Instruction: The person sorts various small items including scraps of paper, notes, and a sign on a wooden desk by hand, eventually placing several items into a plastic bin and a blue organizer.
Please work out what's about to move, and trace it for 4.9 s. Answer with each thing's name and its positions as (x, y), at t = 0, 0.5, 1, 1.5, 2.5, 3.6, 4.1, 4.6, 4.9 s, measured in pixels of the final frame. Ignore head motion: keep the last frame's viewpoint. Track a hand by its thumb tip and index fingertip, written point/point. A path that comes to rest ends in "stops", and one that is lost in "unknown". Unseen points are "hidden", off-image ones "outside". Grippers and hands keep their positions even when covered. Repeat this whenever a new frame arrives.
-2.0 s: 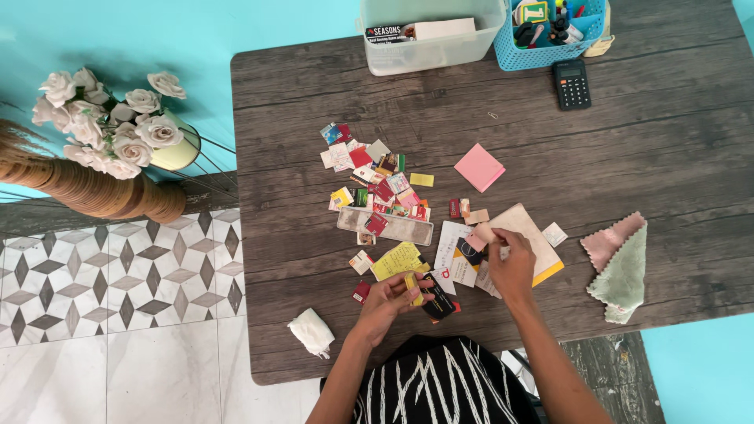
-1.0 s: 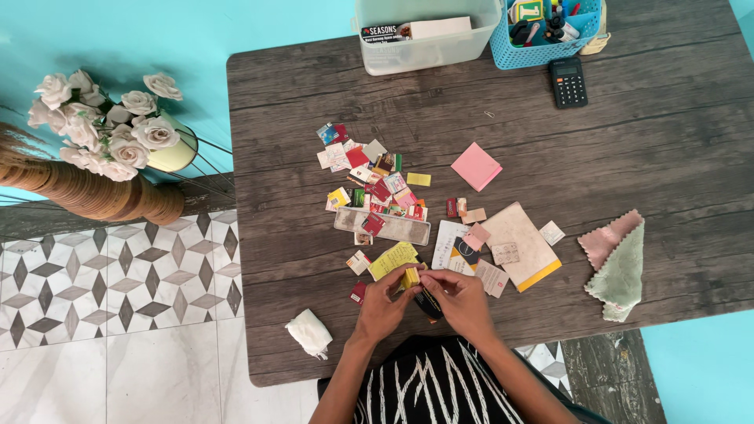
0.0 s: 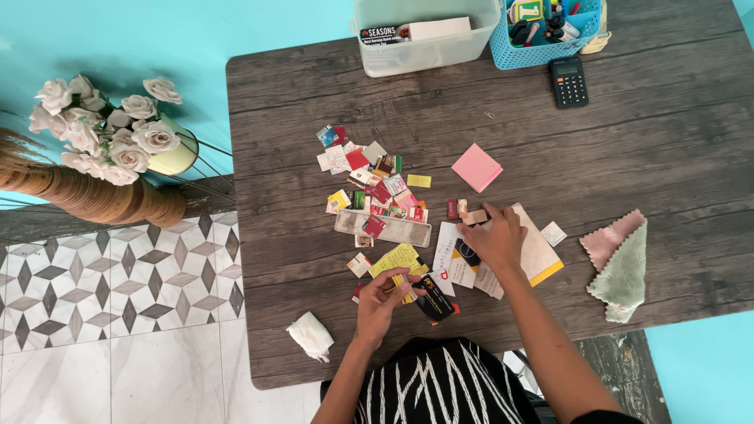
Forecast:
stack of small yellow notes: (402, 285) (401, 285) (410, 274) (402, 276) (411, 285) (384, 273) (389, 268) (385, 282) (399, 285)
tan paper slip: (475, 217) (484, 221) (429, 257) (414, 271) hidden hidden hidden hidden hidden
small yellow paper slip: (419, 180) (419, 180) (419, 180) (419, 180) (419, 180) (421, 191) (396, 259) hidden hidden
left hand: (407, 283)/(410, 269) (407, 284)/(411, 272) (422, 274)/(419, 258) (410, 277)/(405, 257) (419, 285)/(423, 265) (385, 270)/(387, 253) (393, 271)/(389, 248) (388, 278)/(386, 258) (394, 279)/(388, 260)
right hand: (463, 229)/(486, 208) (477, 222)/(483, 216) (439, 262)/(438, 254) (420, 287)/(416, 271) (423, 278)/(421, 270) (424, 194)/(424, 187) (403, 267)/(401, 257) (401, 309)/(396, 278) (404, 299)/(405, 277)

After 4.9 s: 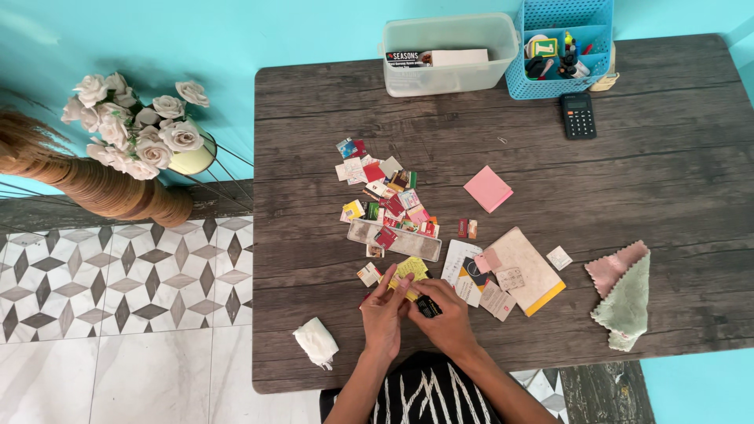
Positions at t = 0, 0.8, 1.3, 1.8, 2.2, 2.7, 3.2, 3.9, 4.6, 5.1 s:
stack of small yellow notes: (406, 291) (458, 164) (459, 64) (460, 75) (460, 98) (463, 99) (461, 99) (452, 96) (450, 86) (451, 86)
long white card: (459, 57) (459, 57) (459, 57) (450, 67) (451, 77) (451, 78) (451, 79) (450, 71) (445, 58) (449, 64)
left hand: (403, 284)/(397, 266) (453, 169)/(447, 158) (457, 65)/(449, 72) (459, 84)/(446, 82) (428, 99)/(432, 96) (428, 104)/(431, 105) (427, 109)/(429, 107) (429, 89)/(430, 89) (426, 83)/(423, 80) (427, 86)/(426, 87)
right hand: (412, 305)/(414, 283) (466, 175)/(467, 155) (460, 75)/(459, 56) (462, 85)/(459, 77) (468, 105)/(464, 98) (470, 107)/(467, 97) (470, 107)/(466, 99) (462, 107)/(462, 96) (472, 95)/(469, 98) (456, 106)/(455, 110)

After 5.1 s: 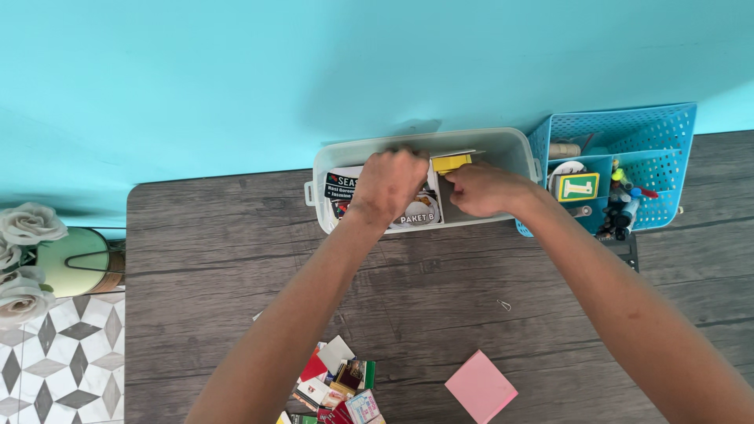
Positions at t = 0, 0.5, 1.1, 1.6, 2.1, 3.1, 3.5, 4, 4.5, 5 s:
stack of small yellow notes: (451, 163) (450, 162) (442, 158) (451, 159) (469, 164) (467, 183) (466, 189) (472, 182) (479, 173) (489, 161)
long white card: (451, 153) (451, 152) (446, 152) (446, 155) (448, 157) (452, 153) (447, 165) (442, 174) (440, 170) (407, 169)
left hand: (413, 171)/(412, 169) (412, 171)/(412, 166) (412, 170)/(411, 168) (410, 170)/(411, 168) (410, 177)/(412, 174) (413, 172)/(418, 166) (416, 182)/(419, 182) (411, 182)/(413, 185) (413, 182)/(413, 187) (464, 197)/(452, 182)
right hand: (457, 199)/(455, 195) (464, 195)/(438, 183) (450, 175)/(441, 169) (460, 178)/(456, 177) (501, 154)/(483, 144) (467, 181)/(466, 183) (472, 206)/(457, 184) (467, 175)/(457, 173) (478, 179)/(476, 180) (537, 139)/(528, 121)

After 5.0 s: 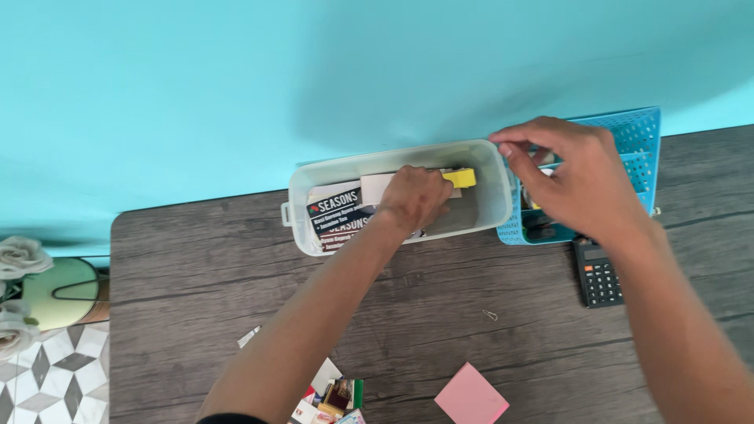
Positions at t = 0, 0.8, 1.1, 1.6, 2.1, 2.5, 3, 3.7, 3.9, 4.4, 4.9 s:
pink sticky note pad: (471, 397) (471, 397) (471, 397) (471, 397) (471, 397) (471, 397) outside outside outside outside outside
long white card: (389, 187) (376, 187) (374, 187) (375, 187) (375, 185) (404, 167) stops
left hand: (446, 212)/(433, 198) (429, 183)/(430, 186) (429, 188)/(425, 179) (436, 185)/(424, 172) (441, 189)/(429, 172) (461, 281)/(436, 303) outside outside outside outside outside
right hand: (501, 155)/(490, 138) (470, 212)/(461, 211) (471, 206)/(433, 194) (529, 195)/(498, 181) (519, 211)/(498, 200) (487, 366)/(503, 316) (473, 392)/(480, 375) outside outside outside outside

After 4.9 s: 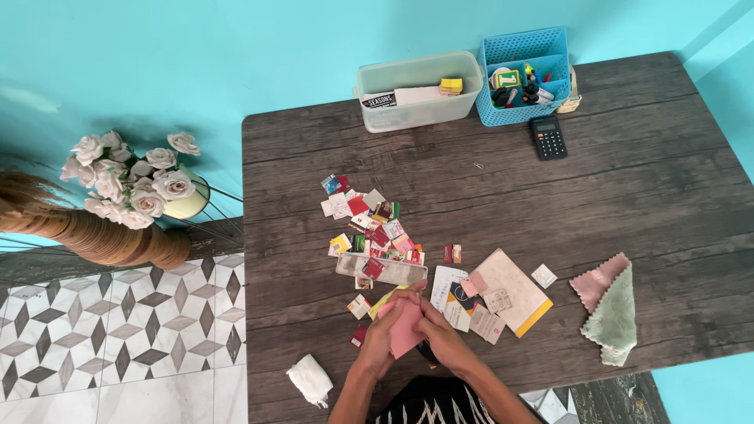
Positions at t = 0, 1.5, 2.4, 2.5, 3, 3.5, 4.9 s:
stack of small yellow notes: (451, 86) (451, 86) (433, 91) stops
pink sticky note pad: (403, 326) (422, 116) stops
left hand: (400, 302)/(417, 299) (397, 123)/(399, 113) (414, 136)/(408, 117) (414, 137)/(408, 115) (419, 129)/(417, 112) (415, 131)/(406, 120) (411, 122)/(410, 112)
right hand: (420, 325)/(411, 299) (430, 123)/(430, 108) (450, 122)/(438, 103) (445, 123)/(441, 104) (444, 105)/(436, 103) (444, 110)/(437, 110) (447, 110)/(445, 111)

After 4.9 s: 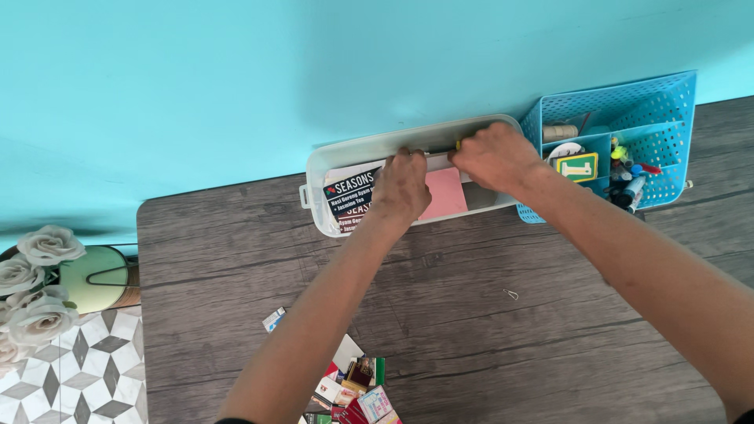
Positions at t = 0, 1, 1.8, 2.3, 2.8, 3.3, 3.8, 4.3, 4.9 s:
stack of small yellow notes: (459, 145) (459, 139) (452, 152) (457, 149) (457, 148) (472, 135) stops
pink sticky note pad: (443, 193) (466, 186) (471, 191) (473, 188) (471, 189) (475, 168) stops
long white card: (436, 160) (395, 174) (399, 173) (416, 166) stops
left hand: (418, 185)/(416, 167) (442, 181)/(449, 164) (434, 182)/(434, 158) (432, 190)/(438, 165) (439, 181)/(439, 168) (410, 251)/(424, 241) outside outside outside
right hand: (476, 165)/(472, 164) (478, 165)/(459, 154) (470, 169)/(466, 171) (472, 166)/(466, 168) (461, 166)/(456, 161) (522, 193)/(507, 174) outside outside outside

